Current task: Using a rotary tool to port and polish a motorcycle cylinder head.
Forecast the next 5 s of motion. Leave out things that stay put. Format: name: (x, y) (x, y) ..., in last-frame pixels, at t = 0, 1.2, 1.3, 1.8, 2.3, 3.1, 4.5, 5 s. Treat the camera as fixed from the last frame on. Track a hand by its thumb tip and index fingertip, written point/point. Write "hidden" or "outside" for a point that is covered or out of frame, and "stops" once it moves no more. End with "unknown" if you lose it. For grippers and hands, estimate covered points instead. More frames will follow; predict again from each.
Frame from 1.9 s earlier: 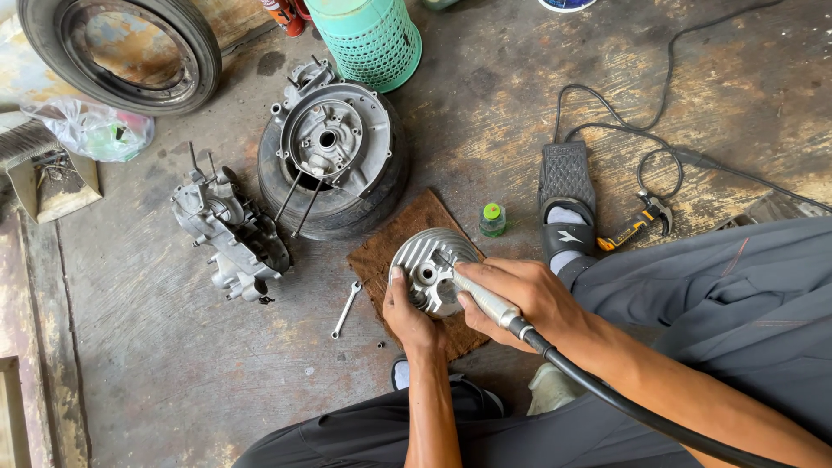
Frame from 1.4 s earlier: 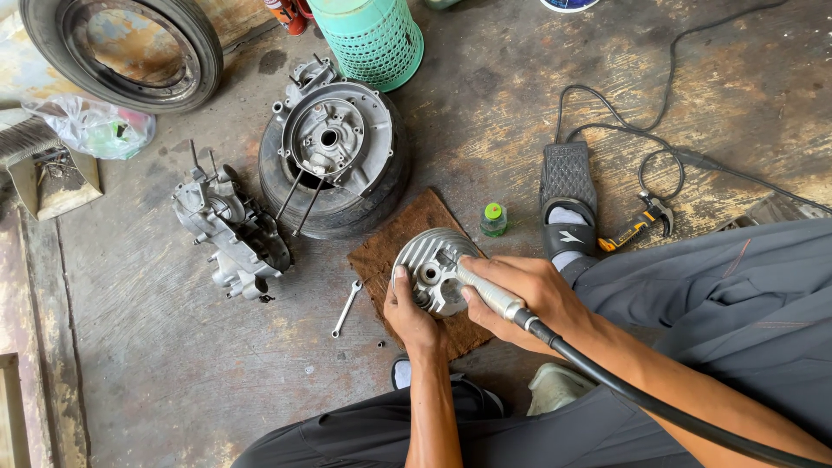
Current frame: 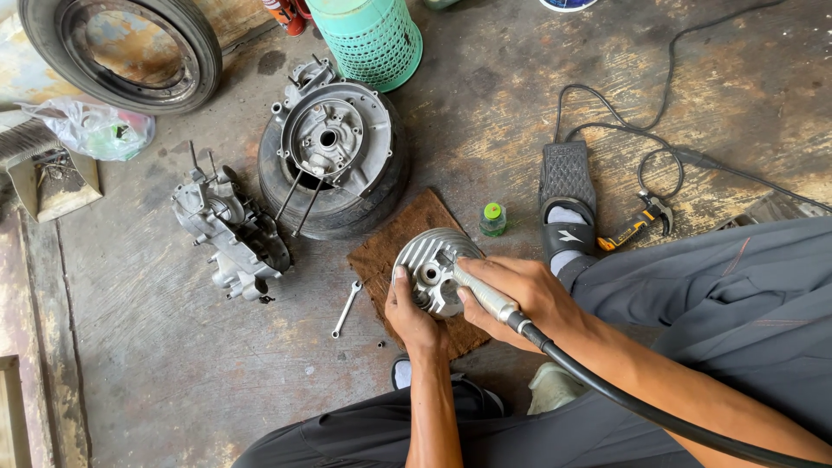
finned silver cylinder head: (438, 272) (437, 272) (440, 274) (452, 275) (452, 275) (453, 276) (452, 271) (391, 251)
silver flex-shaft rotary tool: (486, 292) (546, 261) (547, 257) (538, 251) (519, 253) (517, 256) (523, 250) (529, 226)
left hand: (396, 265)/(411, 263) (384, 273)/(408, 264) (385, 273)/(411, 264) (396, 272)/(424, 264) (398, 271)/(428, 265) (399, 273)/(425, 266) (395, 274)/(428, 251) (412, 259)/(388, 250)
right hand: (465, 291)/(454, 265) (523, 253)/(512, 221) (524, 253)/(516, 220) (511, 248)/(503, 212) (497, 252)/(486, 215) (495, 260)/(485, 224) (499, 259)/(495, 212) (508, 221)/(505, 184)

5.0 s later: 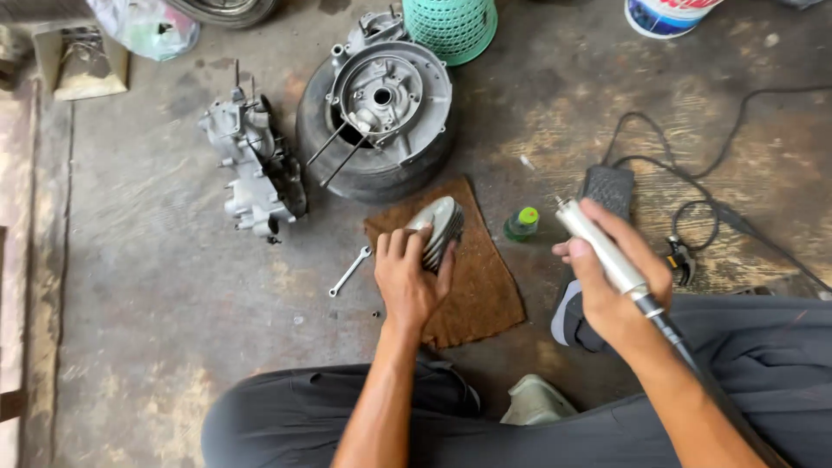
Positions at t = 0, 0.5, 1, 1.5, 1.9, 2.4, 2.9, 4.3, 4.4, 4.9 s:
finned silver cylinder head: (435, 231) (408, 220) (416, 236) (455, 254) (465, 264) (473, 266) (478, 261) (468, 249) stops
silver flex-shaft rotary tool: (602, 248) (627, 238) (637, 242) (625, 279) (611, 282) (600, 282) (596, 275) (542, 307) (541, 306) (528, 296)
left hand: (454, 245)/(433, 229) (433, 241)/(427, 221) (417, 216)/(402, 228) (416, 245)/(414, 249) (420, 254)/(429, 247) (424, 251)/(445, 235) (439, 256)/(452, 237) (419, 235)/(438, 242) (421, 229)/(429, 249) (423, 227)/(434, 246)
right hand: (581, 237)/(590, 197) (608, 225)/(613, 192) (616, 227)/(616, 194) (595, 276)/(603, 226) (578, 281)/(593, 224) (567, 280)/(578, 231) (564, 276)/(575, 227) (513, 309)/(515, 263) (515, 300)/(507, 266) (503, 290)/(498, 256)

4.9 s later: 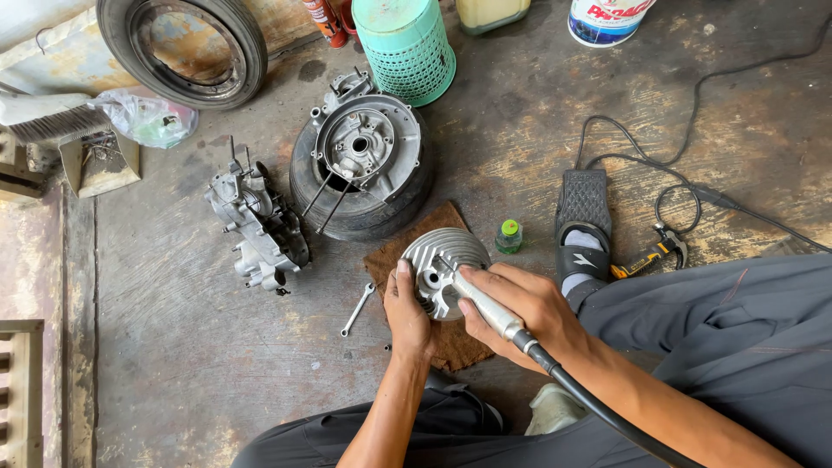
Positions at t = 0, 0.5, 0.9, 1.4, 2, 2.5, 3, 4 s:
left hand: (397, 258)/(412, 274) (401, 264)/(426, 275) (404, 259)/(424, 273) (411, 263)/(429, 257) stops

